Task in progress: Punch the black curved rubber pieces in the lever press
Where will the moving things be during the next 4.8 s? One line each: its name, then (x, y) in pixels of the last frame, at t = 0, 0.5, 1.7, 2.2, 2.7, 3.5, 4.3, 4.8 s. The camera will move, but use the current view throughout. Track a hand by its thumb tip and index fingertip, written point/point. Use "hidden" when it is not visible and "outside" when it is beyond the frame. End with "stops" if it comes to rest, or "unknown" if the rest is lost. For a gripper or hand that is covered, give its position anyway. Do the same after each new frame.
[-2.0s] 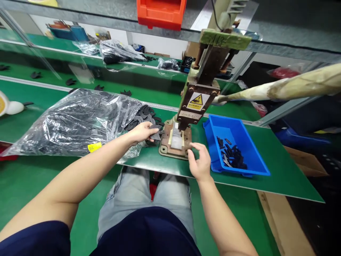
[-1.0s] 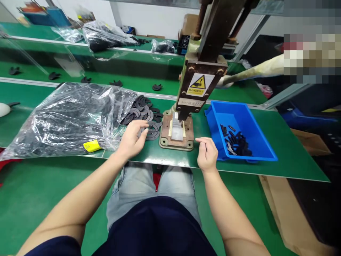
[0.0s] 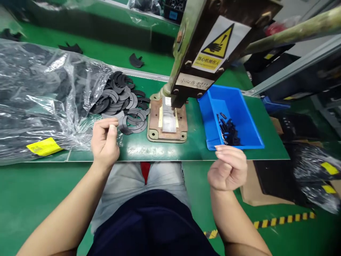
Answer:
tape-wrapped press lever: (293, 33) (293, 33) (293, 33) (293, 33) (293, 33) (293, 33) outside (244, 106)
small black slotted clip: hidden hidden hidden (224, 132) (232, 128) (174, 157) (170, 110) (168, 111)
left hand: (115, 127)/(119, 125) (109, 126)/(118, 124) (116, 132)/(121, 129) (116, 130)/(121, 128) (120, 130)/(124, 129) (168, 161)/(172, 153) (162, 114)/(165, 113) (162, 112)/(166, 111)
right hand: (225, 165)/(218, 156) (206, 161)/(202, 156) (234, 138)/(238, 127) (222, 140)/(221, 133) (234, 128)/(231, 126) (179, 160)/(194, 144) unknown

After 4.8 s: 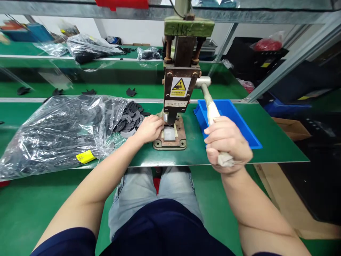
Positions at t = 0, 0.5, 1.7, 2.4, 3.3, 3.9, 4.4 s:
black curved rubber piece: hidden hidden (141, 134) (163, 128) (166, 126) stops
left hand: (162, 126)/(166, 125) (128, 114)/(129, 109) (137, 137)/(138, 137) (167, 124)/(162, 125) (172, 125)/(167, 123) (148, 137)/(142, 135) (146, 137)/(138, 139)
right hand: (206, 149)/(204, 144) (208, 145)/(208, 149) (207, 146)/(209, 150) (208, 147)/(209, 148) (212, 149)/(212, 152) (206, 147)/(210, 149) (207, 146)/(211, 149)

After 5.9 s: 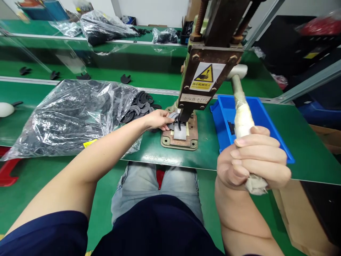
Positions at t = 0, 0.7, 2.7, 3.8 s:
tape-wrapped press lever: (244, 119) (242, 118) outside outside
small black slotted clip: (180, 124) (180, 124) (178, 144) (174, 140)
black curved rubber piece: (179, 126) (179, 126) (175, 142) (181, 142)
black curved rubber piece: (173, 119) (173, 120) (167, 140) (165, 138)
left hand: (178, 121)/(169, 121) (178, 121)/(170, 121) (173, 145)/(162, 146) (168, 136)/(160, 137)
right hand: (236, 167)/(241, 166) (236, 167)/(242, 166) (169, 146)/(170, 142) (176, 146)/(174, 138)

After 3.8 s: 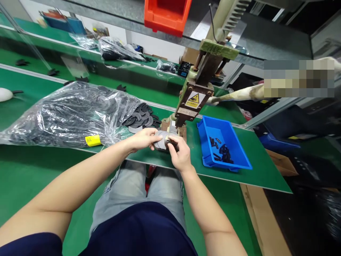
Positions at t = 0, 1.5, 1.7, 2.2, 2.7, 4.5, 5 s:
tape-wrapped press lever: (256, 92) (256, 92) (256, 92) (256, 92) (256, 92) hidden (220, 124)
black curved rubber piece: (174, 144) (164, 95) stops
black curved rubber piece: (161, 140) (164, 96) stops
small black slotted clip: hidden hidden hidden (217, 152) (228, 140) (174, 131) (172, 131)
left hand: (166, 137)/(158, 138) (146, 129)/(145, 127) (150, 135)/(150, 130) (151, 137)/(151, 131) (149, 132)/(147, 133) (170, 131)/(172, 132) (170, 131)/(173, 132)

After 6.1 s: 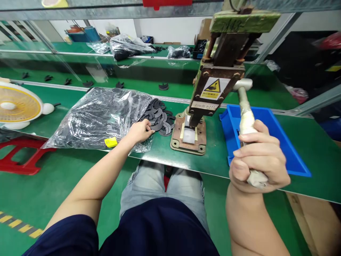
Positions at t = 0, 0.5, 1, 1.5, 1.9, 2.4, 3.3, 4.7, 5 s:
black curved rubber piece: hidden hidden (163, 133) (164, 132) (165, 132) (176, 128) (186, 127) stops
left hand: (153, 131)/(150, 127) (158, 132)/(155, 129) (158, 133)/(159, 132) (161, 137)/(162, 133) (161, 137)/(163, 137) (180, 125)/(172, 127) (193, 130)/(189, 126) (160, 133)/(169, 132) (162, 135)/(165, 133)

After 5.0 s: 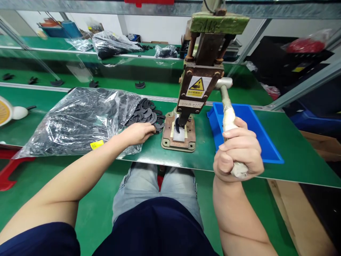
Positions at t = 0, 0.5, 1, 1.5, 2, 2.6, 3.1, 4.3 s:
tape-wrapped press lever: (230, 117) (230, 118) (228, 117) (228, 117) (228, 118) (227, 118) (281, 61) (304, 53)
small black slotted clip: hidden (178, 125) (178, 125) (178, 125) (178, 125) (178, 125) (178, 124) (176, 143)
black curved rubber piece: (177, 126) (177, 126) (177, 126) (177, 126) (177, 126) (177, 126) (177, 125) (165, 145)
black curved rubber piece: (157, 128) (168, 127) (168, 120) (172, 123) (172, 124) (171, 125) (172, 125) (165, 140)
left hand: (152, 134)/(156, 132) (175, 122)/(167, 125) (170, 121)/(166, 123) (175, 124)/(169, 126) (176, 125)/(169, 127) (178, 126)/(170, 127) (178, 125)/(171, 127) (172, 140)/(161, 144)
right hand: (222, 153)/(223, 156) (221, 153)/(224, 157) (223, 154)/(224, 157) (224, 155)/(224, 158) (224, 154)/(226, 157) (228, 154)/(220, 149) outside unknown

